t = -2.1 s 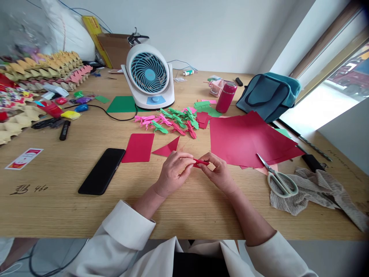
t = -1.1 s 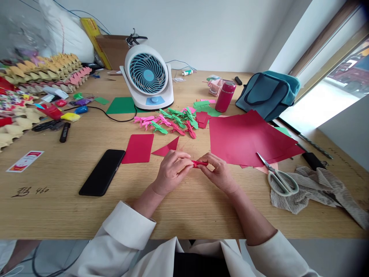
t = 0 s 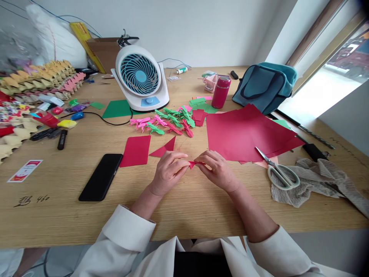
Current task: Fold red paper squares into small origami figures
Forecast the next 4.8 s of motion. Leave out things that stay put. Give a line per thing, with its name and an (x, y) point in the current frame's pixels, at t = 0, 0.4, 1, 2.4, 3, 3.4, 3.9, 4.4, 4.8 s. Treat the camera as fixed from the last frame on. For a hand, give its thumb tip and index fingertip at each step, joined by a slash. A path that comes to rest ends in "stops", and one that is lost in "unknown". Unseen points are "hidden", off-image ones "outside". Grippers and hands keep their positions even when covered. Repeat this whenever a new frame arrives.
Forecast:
small folded red origami paper: (194, 164) (194, 164) (195, 166) (192, 170) (191, 171) (190, 172) (190, 171) (190, 169) (191, 167)
right hand: (198, 164)/(194, 164) (198, 164)/(194, 164) (195, 166)/(193, 166) (190, 167)/(190, 165) (189, 170)/(189, 169) (187, 170)/(194, 174) (188, 169)/(195, 173) (188, 167)/(194, 171) (189, 166)/(193, 170)

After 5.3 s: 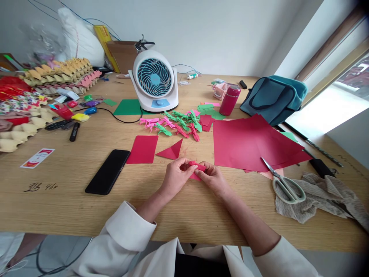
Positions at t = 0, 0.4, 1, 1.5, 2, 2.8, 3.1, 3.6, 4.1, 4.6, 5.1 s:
small folded red origami paper: (196, 169) (195, 171) (196, 173) (196, 171) (195, 174) (196, 170) (196, 170) (196, 170) (196, 168) (203, 164) (198, 167)
left hand: (196, 166)/(193, 168) (195, 165)/(191, 168) (195, 163)/(190, 172) (195, 166)/(193, 169) (195, 163)/(194, 169) (195, 164)/(192, 169) (197, 167)/(193, 169) (196, 164)/(192, 168) (192, 160)/(190, 167) (196, 162)/(194, 159) (193, 163)/(193, 160)
right hand: (195, 171)/(197, 172) (193, 171)/(198, 174) (194, 171)/(198, 174) (194, 171)/(197, 174) (194, 172)/(197, 175) (195, 169)/(198, 173) (194, 170)/(197, 174) (194, 171)/(197, 175) (197, 168)/(198, 172) (205, 165)/(204, 165) (202, 169)/(197, 166)

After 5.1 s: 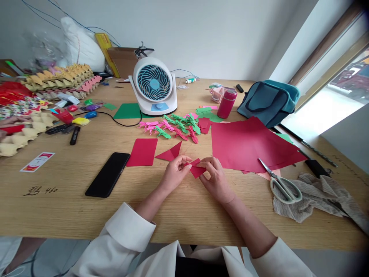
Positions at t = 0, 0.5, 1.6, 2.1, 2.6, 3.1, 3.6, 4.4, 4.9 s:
small folded red origami paper: (197, 168) (198, 179) (199, 179) stops
left hand: (192, 165)/(192, 161) (193, 177)/(195, 172) (195, 190)/(198, 189) (198, 185)/(198, 187) (199, 184)/(197, 187) (198, 182)/(198, 185) (196, 181)/(197, 182) (197, 193)/(204, 184) (198, 198)/(203, 183)
right hand: (201, 171)/(196, 167) (203, 186)/(198, 183) (203, 187)/(201, 189) (210, 183)/(206, 183) (207, 182)/(205, 185) (207, 182)/(206, 184) (207, 181)/(204, 182) (206, 181)/(204, 182) (214, 186)/(204, 183)

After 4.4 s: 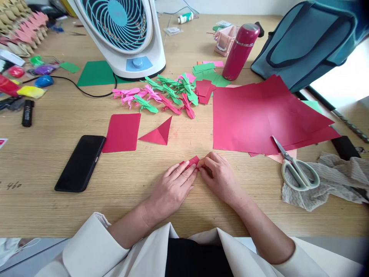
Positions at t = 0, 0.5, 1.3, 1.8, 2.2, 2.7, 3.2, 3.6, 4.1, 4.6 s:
left hand: (191, 184)/(200, 172) (192, 188)/(199, 171) (196, 188)/(200, 170) (197, 189)/(201, 171) (192, 190)/(194, 172) (192, 190)/(196, 171) (191, 188)/(194, 171) (188, 188)/(194, 173) (191, 173)/(191, 171) (191, 165)/(193, 155)
right hand: (203, 168)/(199, 170) (212, 176)/(200, 173) (212, 179)/(198, 170) (212, 179)/(199, 172) (213, 179)/(200, 172) (209, 180)/(196, 170) (213, 179)/(200, 174) (215, 179)/(202, 176) (209, 167)/(205, 165) (202, 170)/(198, 172)

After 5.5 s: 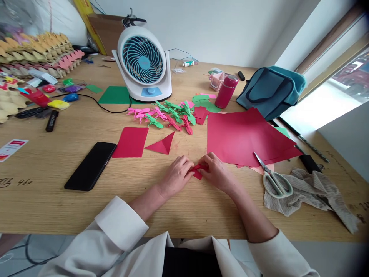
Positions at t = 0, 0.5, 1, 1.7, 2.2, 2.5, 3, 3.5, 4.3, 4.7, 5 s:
small folded red origami paper: (197, 171) (198, 174) (196, 172) (192, 173) stops
left hand: (192, 172)/(194, 170) (191, 172)/(193, 173) (192, 169)/(193, 167) (190, 167)/(190, 168) (186, 173)/(188, 177) (184, 179)/(189, 178) (187, 177)/(188, 179) (186, 174)/(187, 177) (180, 179)/(189, 176) (176, 184)/(186, 178) (184, 189)/(191, 178)
right hand: (201, 168)/(200, 167) (199, 168)/(199, 167) (198, 166)/(197, 165) (198, 177)/(195, 173) (193, 181)/(192, 178) (193, 183)/(193, 179) (194, 179)/(192, 177) (195, 175)/(192, 175) stops

